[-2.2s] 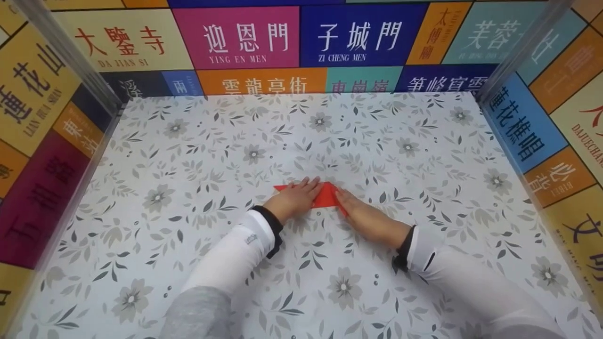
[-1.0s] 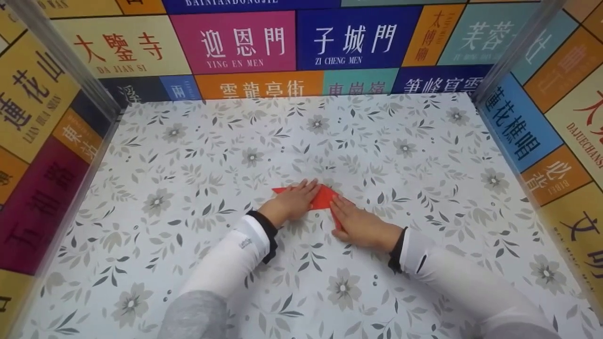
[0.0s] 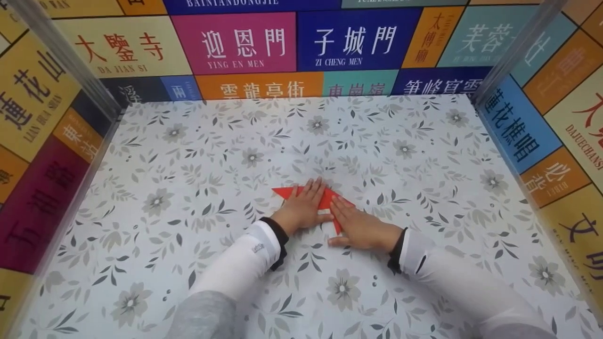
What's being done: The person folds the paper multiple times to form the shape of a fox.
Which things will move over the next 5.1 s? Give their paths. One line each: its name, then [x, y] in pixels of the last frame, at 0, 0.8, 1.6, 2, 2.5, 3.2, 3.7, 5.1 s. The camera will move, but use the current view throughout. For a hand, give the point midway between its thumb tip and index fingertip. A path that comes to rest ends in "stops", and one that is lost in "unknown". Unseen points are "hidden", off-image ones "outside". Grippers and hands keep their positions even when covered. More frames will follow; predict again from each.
right hand: [335, 219] [336, 216] [342, 167] [340, 171] unknown

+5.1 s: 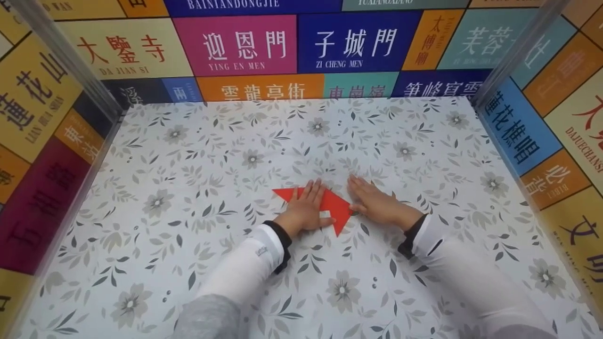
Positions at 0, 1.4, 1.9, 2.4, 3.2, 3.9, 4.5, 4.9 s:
red origami paper: [327, 201] [319, 200] stops
right hand: [355, 191] [335, 202] stops

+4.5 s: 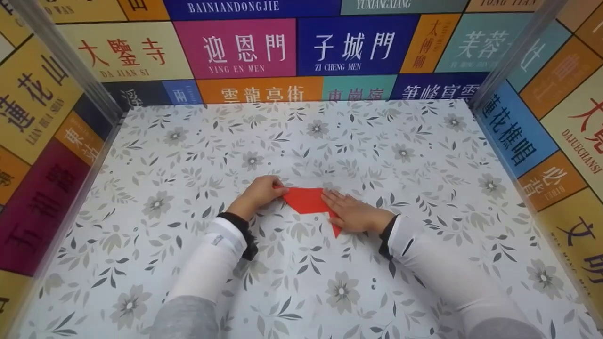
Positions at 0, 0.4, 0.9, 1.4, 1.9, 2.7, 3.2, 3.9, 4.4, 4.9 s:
red origami paper: [314, 201] [315, 201] [314, 200] [317, 202] [323, 204] [325, 208] stops
left hand: [291, 187] [295, 186] [303, 189] [311, 191] [320, 195] [328, 206] [328, 210] [331, 214] stops

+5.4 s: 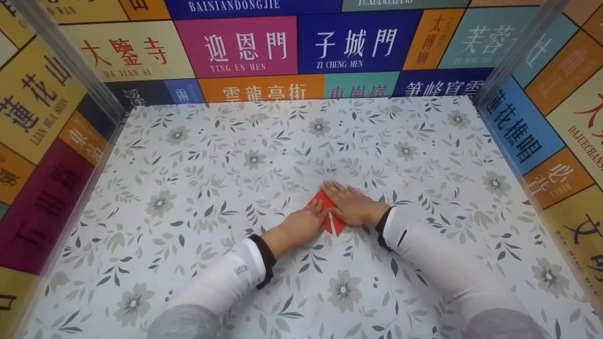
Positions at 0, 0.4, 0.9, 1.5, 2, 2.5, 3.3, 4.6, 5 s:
left hand: [332, 213] [332, 213] [323, 194] stops

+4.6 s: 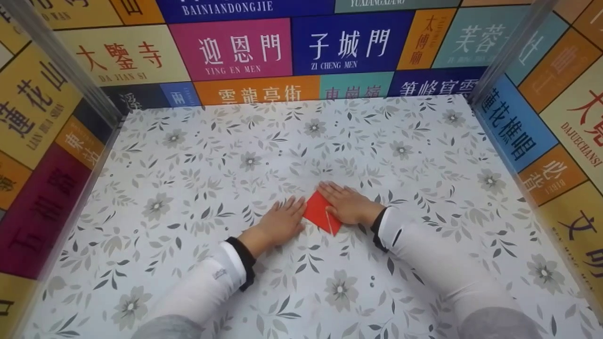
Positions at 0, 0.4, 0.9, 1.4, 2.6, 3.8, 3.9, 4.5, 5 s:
red origami paper: [322, 210] [322, 210] [323, 210] [323, 210] [324, 209] [325, 196] [324, 188] [321, 170] [322, 183]
left hand: [312, 210] [309, 213] [307, 217] [314, 195] [317, 200] [317, 187] [317, 180] [316, 165] [317, 180]

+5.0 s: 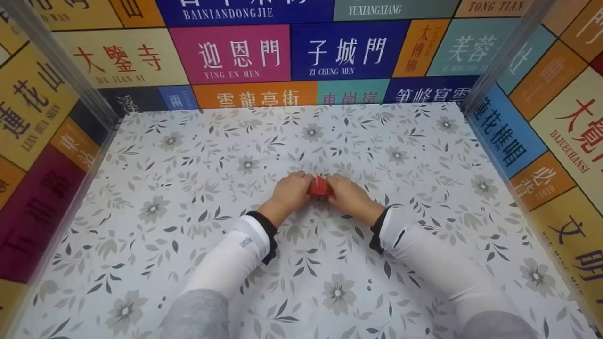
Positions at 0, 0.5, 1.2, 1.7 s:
red origami paper: [319, 186] [318, 195] stops
left hand: [314, 184] [313, 199] stops
right hand: [333, 188] [333, 200] [331, 205] [331, 205]

